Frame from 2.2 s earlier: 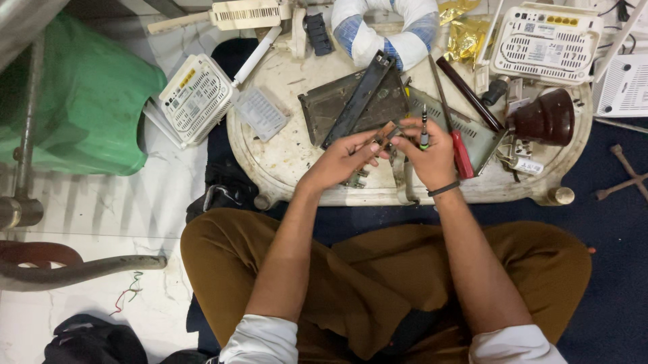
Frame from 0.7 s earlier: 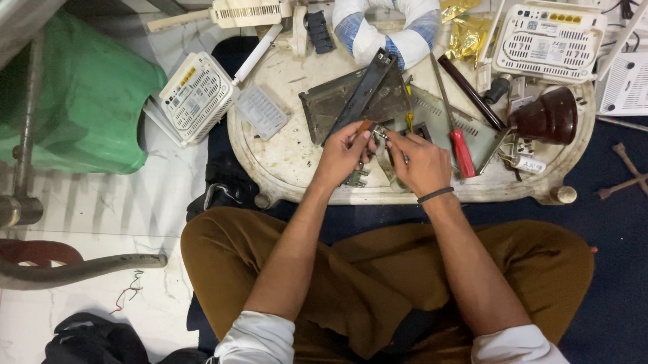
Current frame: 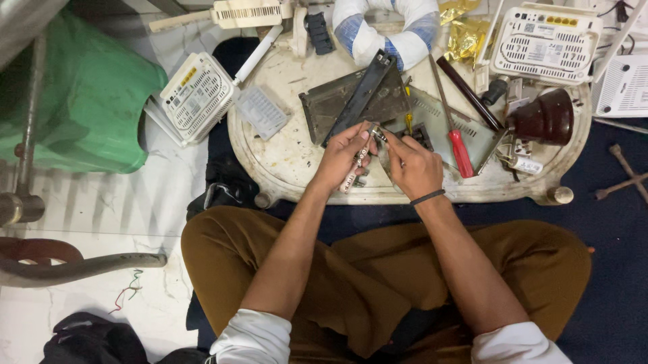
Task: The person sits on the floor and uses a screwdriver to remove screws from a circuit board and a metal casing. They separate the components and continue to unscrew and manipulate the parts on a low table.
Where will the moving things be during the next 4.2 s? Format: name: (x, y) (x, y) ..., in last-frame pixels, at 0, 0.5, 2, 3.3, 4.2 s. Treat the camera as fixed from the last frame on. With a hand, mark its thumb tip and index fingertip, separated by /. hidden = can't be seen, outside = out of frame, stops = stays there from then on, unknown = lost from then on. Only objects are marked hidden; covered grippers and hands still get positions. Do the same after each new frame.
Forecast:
left hand: (366, 133)/(379, 129) (360, 136)/(374, 128) (359, 139)/(376, 137) (355, 154)/(365, 141) (374, 145)/(371, 143)
right hand: (390, 147)/(384, 130) (391, 142)/(389, 128) (375, 150)/(379, 137) (378, 152)/(374, 135) (386, 144)/(385, 137)

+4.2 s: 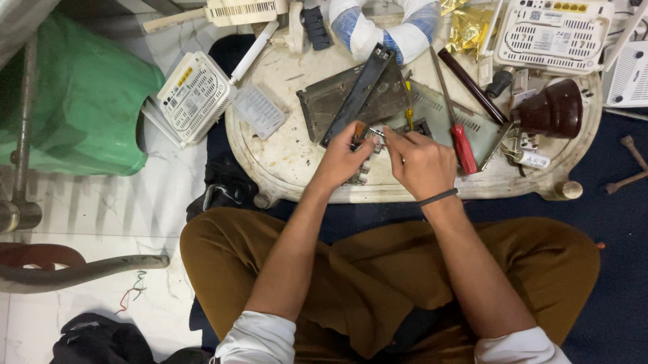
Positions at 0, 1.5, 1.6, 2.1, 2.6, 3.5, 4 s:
narrow brown circuit board with ribbon cable: (354, 148) (353, 158) (352, 157) (350, 161) (351, 163) (358, 165) (358, 165)
left hand: (377, 139)/(373, 138) (374, 144)/(370, 147) (375, 144)/(367, 148) (376, 144)/(369, 150) (374, 145)/(370, 151) (359, 138)/(367, 153) (358, 135)/(367, 152)

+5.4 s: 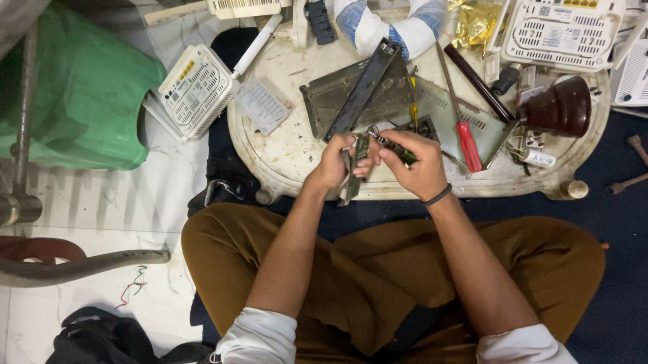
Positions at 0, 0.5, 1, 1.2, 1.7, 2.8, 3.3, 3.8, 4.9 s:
narrow brown circuit board with ribbon cable: (358, 165) (355, 160) (354, 164) (354, 164) (354, 163) (358, 159) (362, 154) (369, 148) (371, 152)
black and green precision screwdriver: (399, 151) (400, 147) (400, 147) (401, 147) (402, 147) (408, 148) (401, 151) (406, 142) (416, 130)
left hand: (351, 137)/(375, 156) (364, 136)/(373, 134) (371, 137)/(381, 131) (371, 138)/(382, 131) (370, 134)/(384, 132) (373, 138)/(381, 138) (377, 144)/(382, 142) (377, 143)/(385, 129) (378, 138)/(389, 132)
right hand: (383, 151)/(385, 134) (388, 141)/(390, 129) (385, 142)/(384, 135) (386, 142)/(385, 137) (385, 141)/(387, 139) (389, 144)/(385, 137) (388, 142)/(388, 136) (392, 137)/(390, 130) (401, 128)/(404, 122)

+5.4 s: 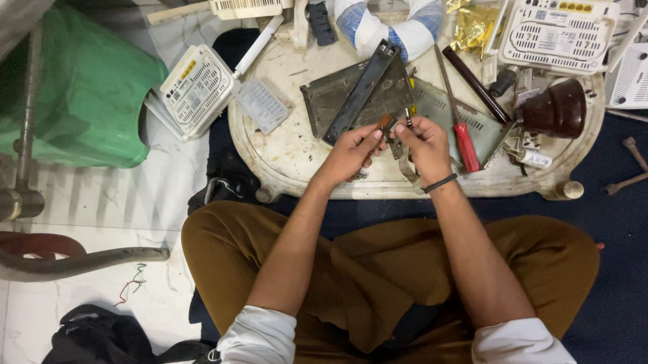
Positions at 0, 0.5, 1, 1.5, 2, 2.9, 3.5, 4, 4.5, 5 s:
black and green precision screwdriver: (411, 127) (412, 130) (398, 142) (399, 142) (401, 140) (406, 131) (406, 125) (415, 124) (420, 128) (418, 132)
left hand: (378, 135)/(390, 126) (373, 131)/(384, 125) (368, 132)/(380, 111) (374, 138)/(380, 111) (372, 132)/(379, 108) (383, 141)/(370, 106) (378, 136)/(375, 110) (382, 137)/(388, 120) stops
right hand: (399, 129)/(398, 125) (397, 126)/(401, 115) (384, 135)/(385, 126) (386, 134)/(388, 126) (389, 131)/(389, 123) (397, 125)/(393, 119) (394, 127)/(396, 114) (395, 124)/(401, 119) (398, 123)/(403, 123) (397, 124)/(407, 126)

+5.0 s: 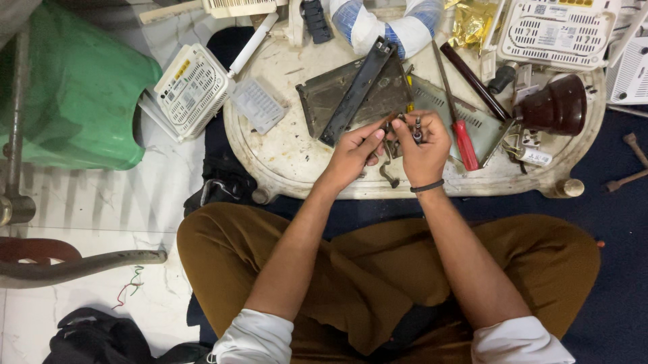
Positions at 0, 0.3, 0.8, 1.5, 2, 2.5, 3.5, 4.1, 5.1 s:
narrow brown circuit board with ribbon cable: (377, 140) (376, 140) (373, 142) (371, 147) (369, 147) (357, 146) (355, 147) (364, 147) (371, 146)
black and green precision screwdriver: (417, 130) (417, 130) (414, 134) (410, 136) (405, 137) (411, 144) (429, 157) (410, 138) (408, 131)
left hand: (380, 134)/(390, 118) (380, 132)/(392, 117) (378, 131)/(390, 116) (378, 134)/(391, 125) (374, 132)/(388, 125) (359, 129)/(370, 129) (356, 131)/(369, 132) (368, 136)/(380, 130) (371, 132)/(380, 146)
right hand: (396, 123)/(407, 125) (394, 126)/(405, 113) (394, 130)/(408, 116) (394, 131)/(402, 113) (397, 137)/(403, 113) (398, 149)/(401, 129) (430, 168)/(421, 157) (392, 140)/(395, 129) (393, 134)/(393, 131)

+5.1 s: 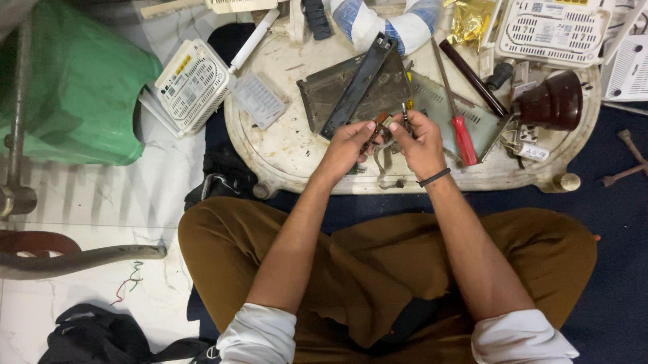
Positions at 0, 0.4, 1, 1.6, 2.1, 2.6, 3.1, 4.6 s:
black and green precision screwdriver: (408, 123) (409, 124) (416, 123) (412, 124) (416, 126) stops
left hand: (371, 123)/(380, 138) (369, 122)/(380, 134) (366, 121)/(381, 118) (367, 119)/(382, 124) (382, 132)/(393, 117) (383, 133)/(394, 119) (380, 129)/(395, 122) (373, 121)/(385, 135)
right hand: (392, 126)/(393, 123) (392, 126)/(391, 125) (392, 126)/(406, 116) (392, 128)/(397, 119) (394, 127)/(403, 118) (395, 127)/(405, 124) (396, 127)/(407, 125) (398, 123)/(399, 120)

